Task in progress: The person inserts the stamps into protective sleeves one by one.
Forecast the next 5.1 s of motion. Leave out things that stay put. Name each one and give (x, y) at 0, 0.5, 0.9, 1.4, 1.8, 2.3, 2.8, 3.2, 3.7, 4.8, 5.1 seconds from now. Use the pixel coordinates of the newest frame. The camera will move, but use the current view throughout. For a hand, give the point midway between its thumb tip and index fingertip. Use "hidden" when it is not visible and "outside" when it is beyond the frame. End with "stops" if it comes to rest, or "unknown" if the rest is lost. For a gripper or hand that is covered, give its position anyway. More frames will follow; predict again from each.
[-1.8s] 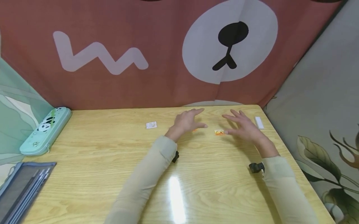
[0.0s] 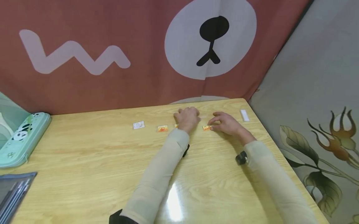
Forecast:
orange and yellow stamp: (208, 128) (209, 118) (196, 112) (177, 111) (173, 112) (176, 111) (173, 113) stops
clear plastic sleeve: hidden (194, 108) (179, 111) (164, 114) (163, 117) stops
left hand: (201, 117) (197, 112) (177, 113) (162, 118) (161, 114) (159, 116) (158, 112) (160, 114) stops
right hand: (211, 126) (212, 119) (199, 113) (181, 110) (178, 110) (180, 109) (178, 110) stops

